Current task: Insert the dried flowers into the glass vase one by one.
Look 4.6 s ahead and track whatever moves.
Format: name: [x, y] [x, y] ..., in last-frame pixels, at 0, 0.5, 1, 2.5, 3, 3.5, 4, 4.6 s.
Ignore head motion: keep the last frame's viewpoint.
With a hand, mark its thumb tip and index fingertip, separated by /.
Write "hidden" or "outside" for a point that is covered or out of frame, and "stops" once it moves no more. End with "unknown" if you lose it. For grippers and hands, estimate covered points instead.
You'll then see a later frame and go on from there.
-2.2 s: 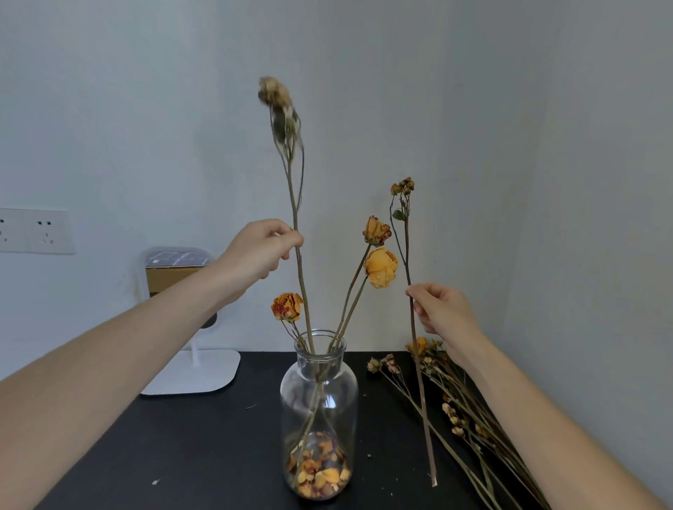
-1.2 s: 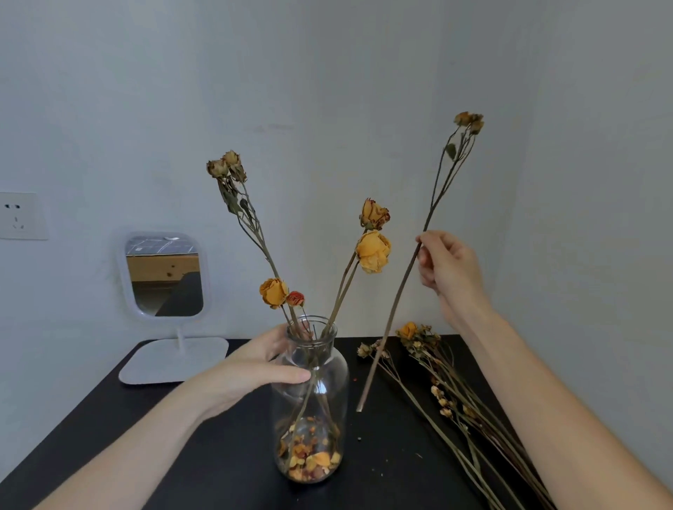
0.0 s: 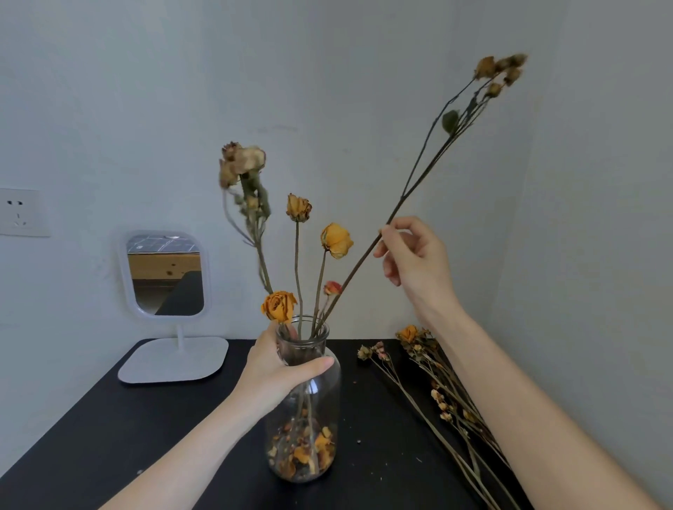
small orange rose spray: [394, 216] [345, 277] [342, 281] [336, 289] stops
pink rose spray: [431, 426] [431, 426] [431, 426] [431, 426] [449, 448] [428, 420] [441, 371] [215, 249]
single pale rose: [429, 425] [429, 425] [429, 425] [429, 425] [475, 460] [470, 446] [479, 412] [423, 384]
left hand: [334, 358]/[309, 327] [332, 358]/[311, 328] [331, 359]/[311, 328] [428, 407]/[419, 426] [418, 408]/[424, 418] [409, 382]/[415, 386] [427, 333]/[441, 344] [213, 268]/[231, 290]
right hand: [383, 227]/[380, 231] [333, 281]/[329, 281] [337, 280]/[333, 286] [459, 409]/[459, 410] [439, 417]/[439, 418] [432, 427]/[436, 434] [445, 355]/[450, 374] [405, 317]/[401, 328]

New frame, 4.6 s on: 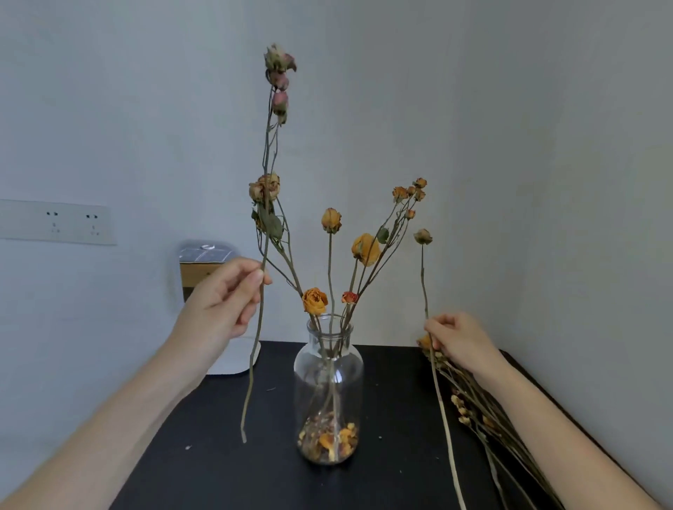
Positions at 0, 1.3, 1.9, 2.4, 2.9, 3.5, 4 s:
clear glass vase: [328, 392] [328, 392] [328, 392] [329, 393] [319, 393] stops
pink rose spray: [265, 252] [336, 190] [328, 283] [291, 275] stops
single pale rose: [434, 373] [424, 366] [422, 368] [415, 330] [414, 321] [411, 320] [404, 320]
left hand: [260, 269]/[275, 286] [336, 229]/[343, 231] [342, 269]/[338, 261] [356, 351]/[309, 321] [337, 349]/[309, 316] [332, 359]/[308, 318] [336, 358]/[292, 304]
right hand: [423, 320]/[419, 330] [413, 322]/[410, 328] [409, 324]/[407, 329] [416, 300]/[413, 300] [420, 296]/[417, 297] [417, 299]/[413, 300] [410, 300]/[405, 301]

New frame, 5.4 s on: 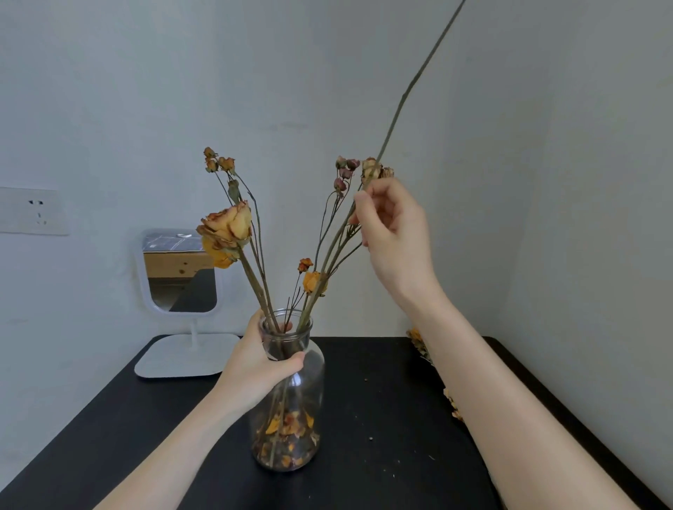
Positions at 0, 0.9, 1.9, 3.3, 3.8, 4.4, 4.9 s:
single pale rose: [376, 168] [313, 264] [317, 272] stops
thin wavy green stem: hidden hidden hidden [548, 492] [529, 474] [468, 453] [464, 461]
left hand: [305, 355]/[286, 313] [317, 353]/[284, 296] [315, 350]/[280, 308] [485, 434]/[465, 438] [472, 422]/[467, 437] [436, 403]/[431, 411] [440, 417]/[433, 428]
right hand: [360, 194]/[356, 202] [299, 279]/[300, 288] [295, 304]/[299, 308] [480, 423]/[488, 416] [493, 414]/[493, 410] [485, 401]/[491, 401] [483, 400]/[489, 399]

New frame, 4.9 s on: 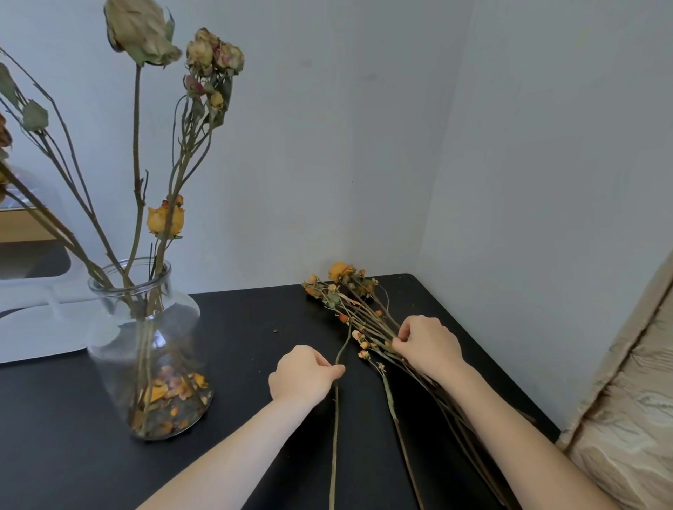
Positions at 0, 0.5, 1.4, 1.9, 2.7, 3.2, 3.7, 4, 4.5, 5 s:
short stem with small buds: [397, 426] [404, 441] [338, 386] [325, 373] hidden outside outside [42, 262] [59, 241] [102, 254]
single orange rose on long curved stem: [419, 363] [419, 363] [403, 330] [397, 300] [254, 199] [257, 204] [260, 211] [264, 212] [257, 214] [253, 219]
thin wavy green stem: [336, 415] [313, 411] stops
left hand: [345, 360]/[338, 371] [399, 389]/[379, 385] [339, 334]/[334, 362] [317, 319]/[323, 321] outside [29, 247]/[48, 235] [62, 244]/[75, 224] [100, 267]/[115, 247] [108, 248]/[103, 234] [152, 267]/[145, 263]
right hand: [391, 336]/[397, 334] [389, 341]/[395, 341] [397, 315]/[393, 325] [383, 287]/[378, 296] [294, 207]/[287, 220] [295, 215]/[286, 225] [295, 220]/[286, 230] [297, 221]/[288, 232] [291, 224]/[284, 236] [285, 228]/[280, 240]

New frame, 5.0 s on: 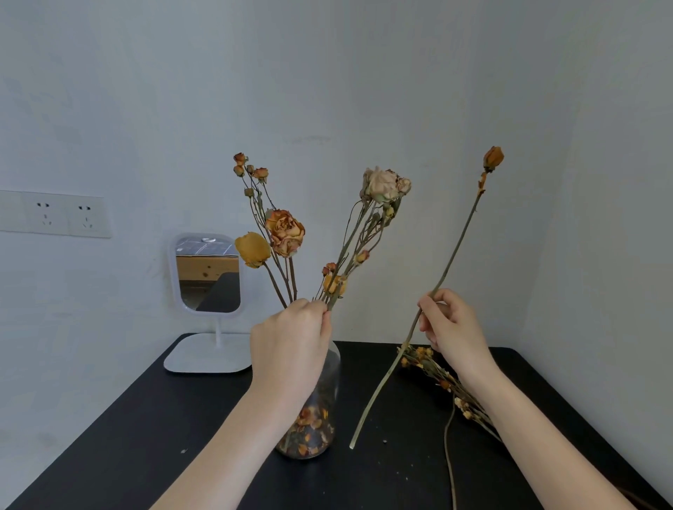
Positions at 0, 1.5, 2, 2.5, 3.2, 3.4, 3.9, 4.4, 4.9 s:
clear glass vase: [313, 394] [300, 393] [300, 391] [299, 391] [297, 388] stops
short stem with small buds: [326, 307] [295, 314] stops
single orange rose on long curved stem: [431, 295] [487, 190] [479, 164] [384, 169] [299, 267] [306, 279] [304, 283] [310, 277] [310, 277]
left hand: [332, 317]/[325, 313] [319, 353]/[295, 308] [320, 349]/[298, 314] [320, 348]/[293, 311] [318, 351]/[295, 316] [318, 351]/[294, 315] [299, 365]/[244, 318] [420, 450]/[416, 447] [495, 415]/[483, 428]
right hand: [419, 297]/[413, 305] [446, 228]/[433, 237] [437, 202]/[423, 211] [358, 223]/[349, 238] [294, 270]/[297, 271] [300, 284]/[302, 285] [302, 288]/[308, 280] [459, 370]/[460, 372] [550, 425]/[558, 428]

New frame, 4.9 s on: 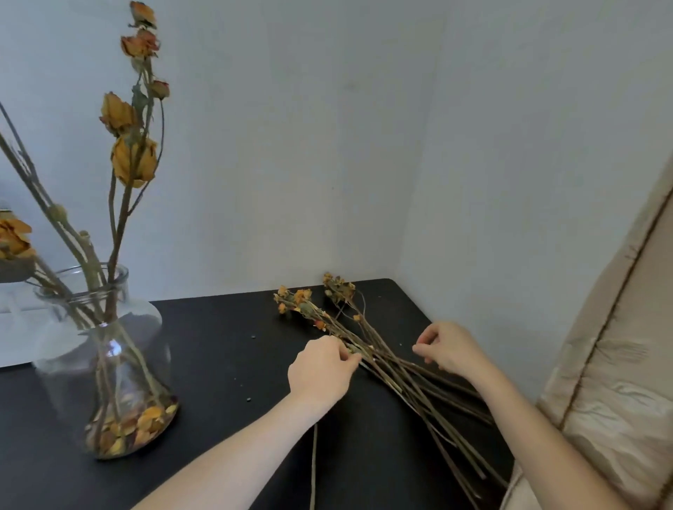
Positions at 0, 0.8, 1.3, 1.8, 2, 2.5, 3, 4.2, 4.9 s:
long brown stem with tiny buds: [379, 370] [385, 370] [389, 362] [349, 358] [341, 375] [293, 390] [288, 390] [261, 386] [259, 389]
branched stem with yellow buds and leaves: [400, 368] [396, 360] [404, 334] [393, 328] [392, 338] [401, 373] [370, 307] stops
leafy yellow flower stem: [389, 373] [389, 373] [389, 373] [389, 373] [389, 373] [389, 373] [379, 378] [376, 356] [368, 371]
left hand: [360, 348]/[350, 362] [377, 345]/[362, 352] [362, 328]/[357, 331] [331, 320]/[334, 322] [327, 313]/[331, 317] [296, 357]/[296, 359] [295, 351]/[302, 360] [272, 354]/[280, 364] [265, 356]/[275, 362]
right hand: [410, 345]/[416, 347] [389, 350]/[390, 355] [393, 314]/[392, 324] [383, 310]/[382, 322] [382, 317]/[381, 328] [378, 338]/[387, 338] [362, 341]/[366, 344] [357, 328]/[358, 323] [351, 331]/[350, 332]

